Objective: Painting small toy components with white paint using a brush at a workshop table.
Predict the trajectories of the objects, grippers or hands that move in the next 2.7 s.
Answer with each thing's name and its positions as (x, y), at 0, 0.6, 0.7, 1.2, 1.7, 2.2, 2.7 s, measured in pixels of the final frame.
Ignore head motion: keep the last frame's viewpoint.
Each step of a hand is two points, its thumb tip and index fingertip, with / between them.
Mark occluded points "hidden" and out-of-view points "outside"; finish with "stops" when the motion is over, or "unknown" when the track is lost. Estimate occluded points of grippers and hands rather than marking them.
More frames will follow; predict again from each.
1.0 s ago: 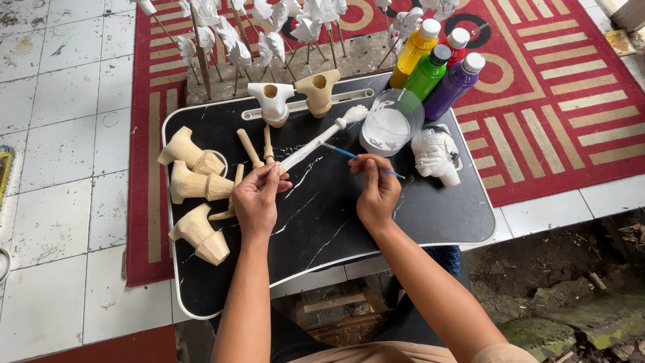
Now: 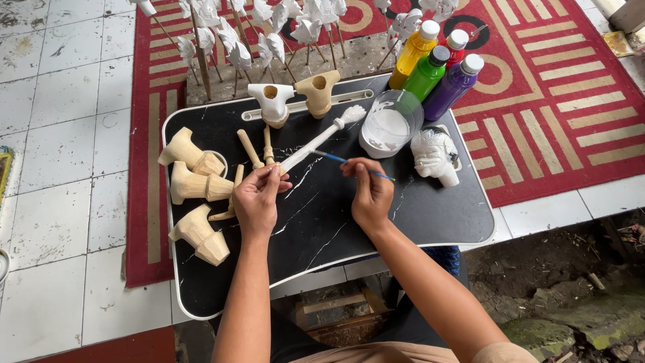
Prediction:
thin blue paintbrush: (353, 164) (335, 181) (340, 176) (352, 170) (344, 170) (351, 168) (356, 163)
left hand: (277, 168)/(279, 163) (280, 168)/(281, 163) (280, 169)/(281, 163) (284, 170)/(281, 162) (288, 174)/(283, 163) stops
right hand: (359, 164)/(347, 163) (342, 180)/(330, 183) (348, 175)/(336, 176) (357, 170)/(346, 170) (353, 171)/(340, 171) (358, 168)/(345, 168) (365, 163)/(352, 162)

